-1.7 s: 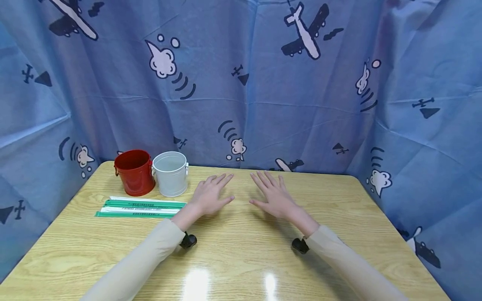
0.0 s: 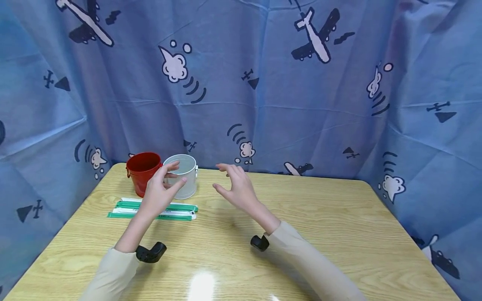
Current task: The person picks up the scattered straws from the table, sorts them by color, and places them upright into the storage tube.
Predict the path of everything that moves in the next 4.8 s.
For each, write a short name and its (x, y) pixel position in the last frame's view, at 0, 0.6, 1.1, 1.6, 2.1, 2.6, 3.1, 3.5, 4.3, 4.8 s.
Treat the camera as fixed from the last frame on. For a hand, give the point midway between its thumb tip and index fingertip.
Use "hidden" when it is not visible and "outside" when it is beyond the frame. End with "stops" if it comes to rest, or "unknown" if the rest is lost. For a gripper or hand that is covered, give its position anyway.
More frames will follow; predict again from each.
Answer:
left hand: (191, 170) (158, 159) (135, 154) (134, 158) (139, 161) (146, 167) stops
right hand: (224, 175) (211, 170) (201, 169) (188, 172) (180, 180) (174, 190) (171, 202) (171, 208) (172, 215) (171, 214)

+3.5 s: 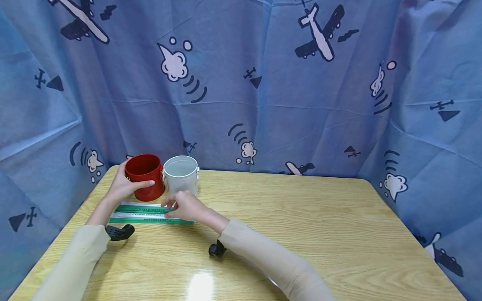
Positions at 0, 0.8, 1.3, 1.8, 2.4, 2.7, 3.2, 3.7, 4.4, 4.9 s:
white paper-wrapped straw: (154, 217) (154, 217) (154, 217) (154, 217) (155, 218) (158, 217) (174, 212) (174, 197) (170, 168) (168, 153)
right hand: (172, 212) (174, 218) (173, 218) (172, 219) (176, 218) (181, 219) (192, 216) (189, 202) (184, 176) (181, 162)

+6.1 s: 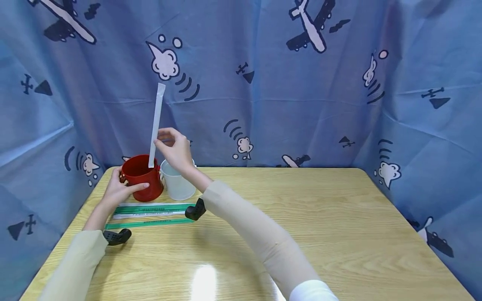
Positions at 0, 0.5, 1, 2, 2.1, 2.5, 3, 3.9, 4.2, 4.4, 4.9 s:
white paper-wrapped straw: (156, 126) (148, 145) (144, 153) (152, 165) (147, 161) stops
white paper-wrapped straw with green print: (154, 215) (154, 215) (154, 215) (154, 215) (154, 215) (154, 215) (154, 215) (156, 217) (157, 220) (160, 217) (166, 210)
right hand: (164, 137) (159, 149) (155, 157) (162, 167) (163, 169) (165, 190) (173, 210) (174, 216) (178, 219) (179, 218) (184, 213)

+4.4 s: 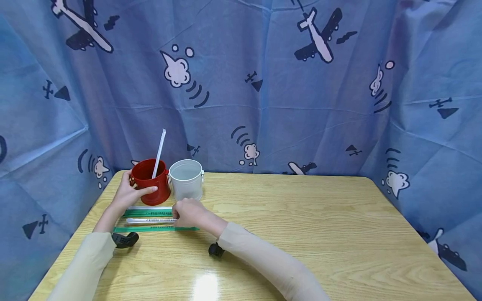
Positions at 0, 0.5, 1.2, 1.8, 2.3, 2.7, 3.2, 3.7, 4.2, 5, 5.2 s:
white paper-wrapped straw with green print: (167, 221) (174, 213) (167, 192) (165, 159) (164, 148) (156, 160) (155, 161) (156, 166) (162, 170) stops
right hand: (186, 222) (191, 217) (185, 198) (181, 169) (174, 155) (168, 156) (164, 164) (164, 167) (163, 177) (171, 203) (173, 207)

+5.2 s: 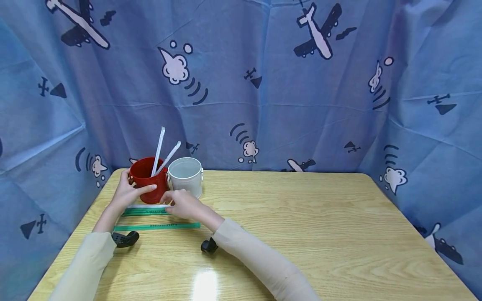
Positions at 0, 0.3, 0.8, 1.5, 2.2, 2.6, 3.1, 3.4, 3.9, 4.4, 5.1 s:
white paper-wrapped straw: (163, 206) (163, 206) (164, 208) (164, 211) (164, 213) (167, 210) (166, 210) (169, 208) (174, 205) (184, 201) (178, 184)
right hand: (173, 206) (175, 210) (177, 208) (181, 213) (179, 214) (178, 213) (179, 211) (180, 210) (188, 207) (196, 204) (189, 187)

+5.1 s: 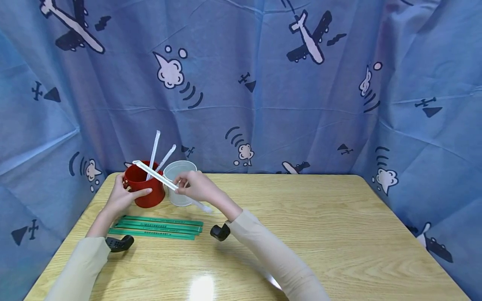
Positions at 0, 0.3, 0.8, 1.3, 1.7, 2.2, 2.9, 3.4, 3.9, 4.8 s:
white paper-wrapped straw: (173, 186) (167, 174) (164, 157) (164, 145) (155, 159) (153, 164) (155, 169) stops
right hand: (184, 190) (178, 178) (174, 158) (173, 147) (168, 153) (165, 161) (163, 167) (176, 165) (191, 167) (195, 171)

